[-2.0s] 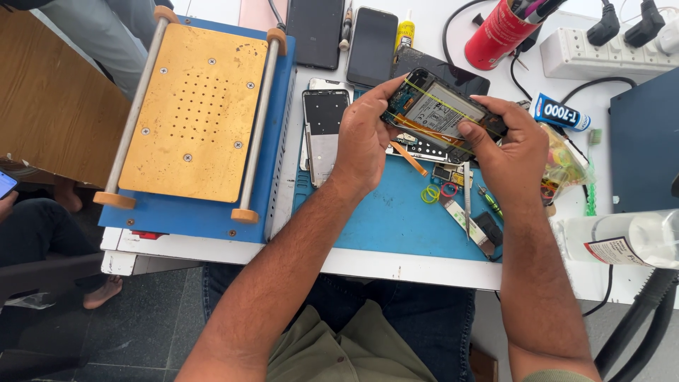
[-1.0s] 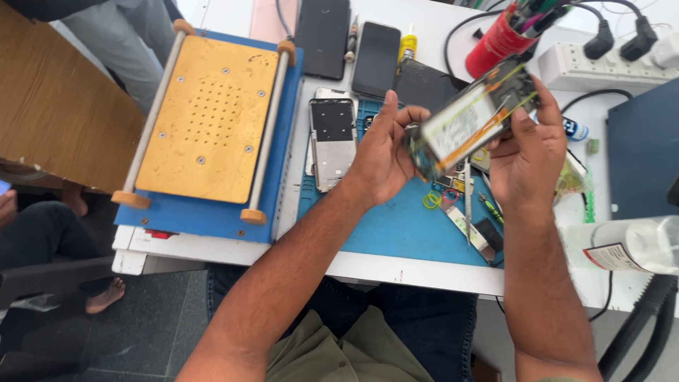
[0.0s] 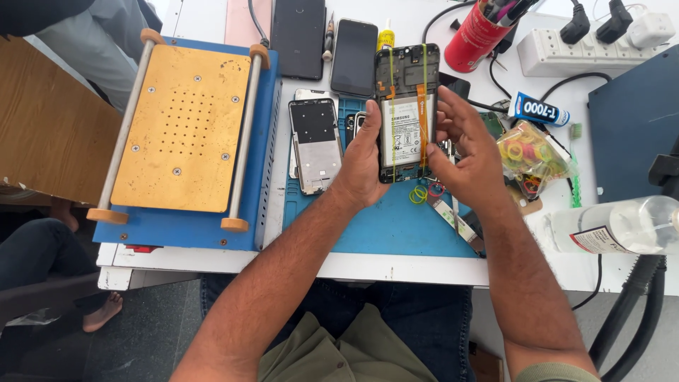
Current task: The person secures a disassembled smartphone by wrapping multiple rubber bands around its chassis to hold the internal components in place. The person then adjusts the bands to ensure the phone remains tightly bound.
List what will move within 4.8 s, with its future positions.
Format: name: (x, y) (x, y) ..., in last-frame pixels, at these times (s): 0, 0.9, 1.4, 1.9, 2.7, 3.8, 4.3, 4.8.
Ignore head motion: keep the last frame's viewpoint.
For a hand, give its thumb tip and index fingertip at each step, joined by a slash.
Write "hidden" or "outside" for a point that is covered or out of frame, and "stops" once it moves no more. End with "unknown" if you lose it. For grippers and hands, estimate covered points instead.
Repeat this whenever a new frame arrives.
opened Samsung phone chassis with battery: (406, 112) (408, 114) (406, 115) (396, 113) (405, 120) (376, 106) (378, 106) (383, 107)
left hand: (368, 104)/(426, 106) (383, 118)/(410, 93) (378, 113)/(419, 100) (366, 107)/(417, 104) (373, 106)/(424, 101) (342, 99)/(390, 80) (350, 102)/(396, 84) (356, 103)/(397, 88)
right hand: (429, 149)/(443, 91) (423, 135)/(428, 129) (433, 136)/(439, 137) (431, 131)/(437, 108) (448, 121)/(454, 124) (427, 145)/(418, 135) stops

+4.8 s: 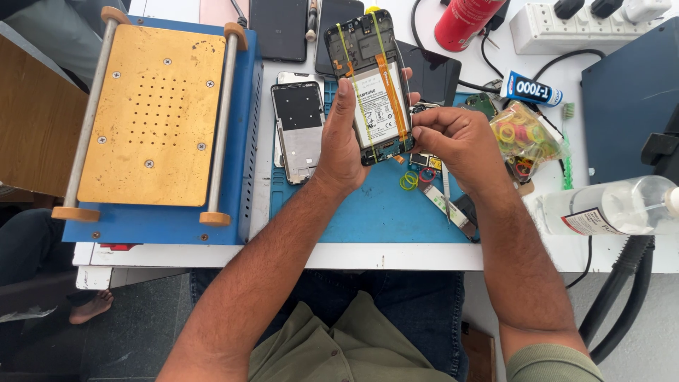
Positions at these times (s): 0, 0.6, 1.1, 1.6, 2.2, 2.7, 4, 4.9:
opened Samsung phone chassis with battery: (370, 88) (370, 91) (367, 90) (371, 93) (379, 96) (403, 113) (376, 101) (366, 96)
left hand: (341, 85)/(384, 68) (342, 88)/(402, 88) (341, 87)/(400, 86) (346, 88)/(403, 90) (357, 85)/(414, 95) (382, 103)/(426, 112) (338, 82)/(402, 82) (327, 77)/(389, 77)
right hand: (416, 130)/(406, 122) (418, 131)/(407, 129) (419, 131)/(408, 128) (415, 135)/(409, 134) (419, 124)/(415, 136) (438, 105)/(441, 93) (514, 85)/(465, 82) (412, 184)/(403, 179)

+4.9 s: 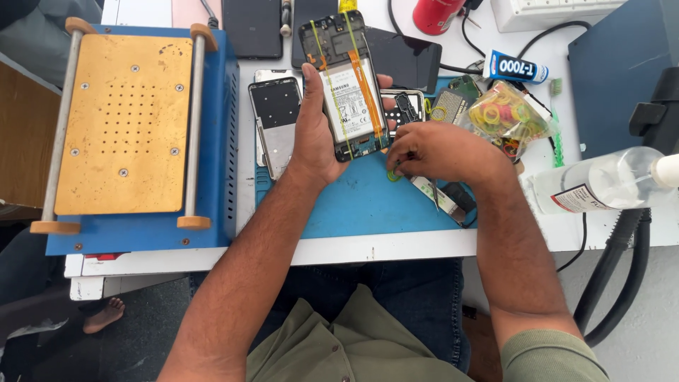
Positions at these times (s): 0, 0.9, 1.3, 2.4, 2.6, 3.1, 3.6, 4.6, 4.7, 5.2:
opened Samsung phone chassis with battery: (345, 87) (351, 89) (350, 89) (373, 100) (376, 101) (372, 102) (391, 113) (386, 142) (390, 138) (389, 153)
yellow-green rubber band: (394, 172) (389, 158) (388, 158) (418, 84) (416, 83) (430, 91) (486, 56) (435, 92) (439, 89) (445, 97)
left hand: (303, 71)/(367, 66) (310, 73)/(372, 69) (310, 73)/(373, 70) (329, 78)/(397, 80) (337, 79)/(401, 85) (326, 80)/(404, 87) (349, 85)/(415, 91) (386, 108)/(423, 119) (383, 108)/(420, 123) (402, 140)/(417, 155)
right hand: (400, 173)/(391, 168) (408, 162)/(402, 155) (404, 159)/(404, 143) (425, 81)/(434, 77) (424, 79)/(431, 75) (466, 82)/(450, 97) (490, 65)/(482, 37) (426, 94)/(424, 90) (431, 90)/(429, 84) (443, 124)/(418, 89)

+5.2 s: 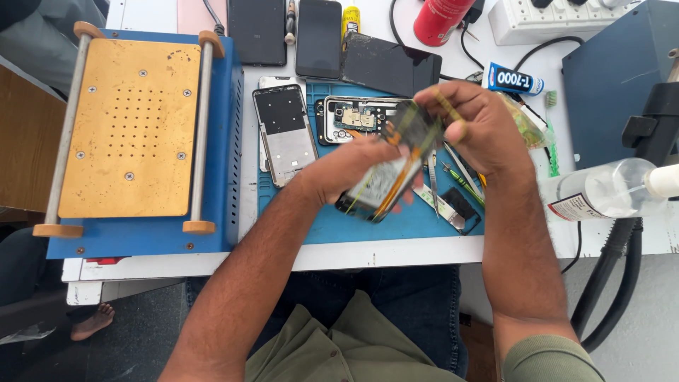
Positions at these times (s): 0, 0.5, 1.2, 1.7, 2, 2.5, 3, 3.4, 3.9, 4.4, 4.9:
opened Samsung phone chassis with battery: (390, 161) (394, 146) (394, 155) (388, 176) (386, 155) (392, 148) (406, 131) (412, 132) (414, 131) (408, 125) (397, 126)
yellow-green rubber band: (449, 108) (451, 111) (444, 100) (415, 144) (414, 124) (415, 115) (416, 88) (418, 90) (425, 92) (419, 92) (410, 90)
left hand: (404, 148)/(418, 164) (398, 120)/(424, 136) (410, 153)/(417, 164) (405, 168)/(414, 181) (388, 109)/(418, 138) (386, 108)/(422, 130) (372, 96)/(432, 104) (376, 102)/(439, 104) (385, 108)/(441, 113) (398, 113)/(425, 107) (383, 109)/(416, 108)
right hand: (446, 134)/(421, 99) (536, 145)/(502, 136) (465, 121)/(420, 91) (421, 146)/(409, 137) (427, 115)/(414, 93) (434, 99)/(426, 71) (460, 92)/(456, 60) (458, 95)/(466, 86) (464, 97)/(471, 95) (441, 93)/(442, 86) (436, 97)/(440, 95)

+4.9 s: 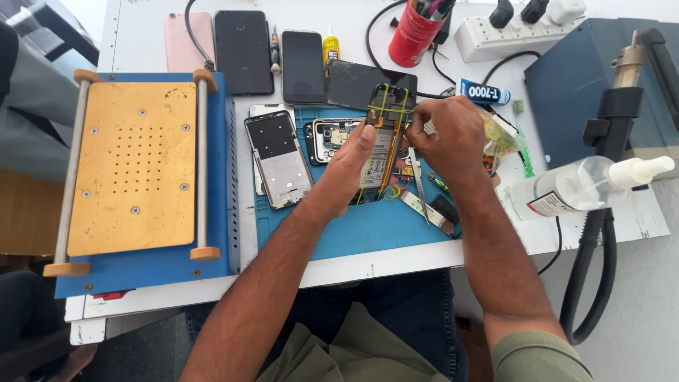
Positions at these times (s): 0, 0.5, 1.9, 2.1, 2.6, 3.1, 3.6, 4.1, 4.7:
opened Samsung phone chassis with battery: (382, 143) (342, 125) (371, 138) (368, 135) (367, 133) (365, 132) (398, 190) (392, 195) (389, 207)
yellow-green rubber band: (390, 109) (334, 85) (373, 101) (370, 99) (364, 94) (363, 93) (425, 162) hidden hidden
yellow-green rubber band: (394, 191) (394, 191) (409, 133) (410, 133) (414, 131) (435, 105) (453, 119) (428, 165) (413, 174)
left hand: (368, 128)/(397, 125) (312, 108)/(360, 100) (362, 126)/(391, 131) (358, 125)/(387, 130) (366, 137)/(387, 120) (374, 141)/(394, 121) (402, 194)/(407, 204) (404, 179)/(408, 199) (399, 206)/(400, 216)
right hand: (415, 114)/(419, 112) (406, 121)/(407, 114) (403, 115)/(404, 105) (406, 115)/(402, 98) (442, 121)/(423, 95) (442, 124)/(414, 87) (465, 160)/(425, 97) (427, 205)/(401, 158) (401, 192)/(389, 143)

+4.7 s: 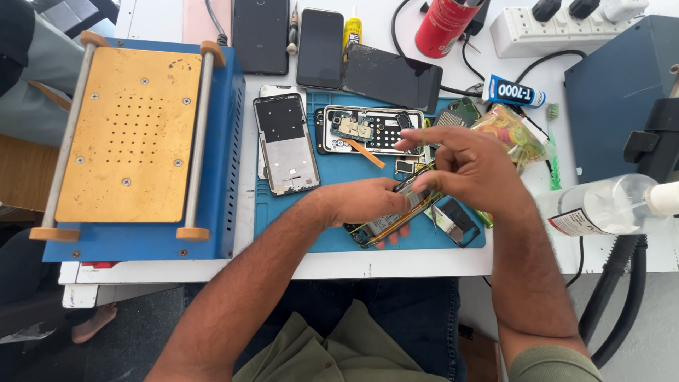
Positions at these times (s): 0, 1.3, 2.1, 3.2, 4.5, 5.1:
opened Samsung phone chassis with battery: (398, 206) (418, 165) (408, 171) (392, 125) (364, 100) (389, 117)
yellow-green rubber band: hidden (431, 145) hidden (399, 85) (360, 55) (395, 75)
yellow-green rubber band: (424, 173) (442, 138) (421, 160) (395, 109) (362, 82) (391, 101)
yellow-green rubber band: hidden hidden hidden hidden (403, 187) (425, 116)
left hand: (409, 206)/(409, 216) (399, 185)/(411, 187) (419, 174)/(426, 176) (358, 105)/(414, 109) (329, 86)/(380, 79) (355, 96)/(409, 107)
right hand: (411, 192)/(404, 138) (471, 153)/(424, 116) (416, 171)/(422, 128) (429, 123)/(430, 115) (404, 188)/(403, 180) (430, 116)/(433, 109)

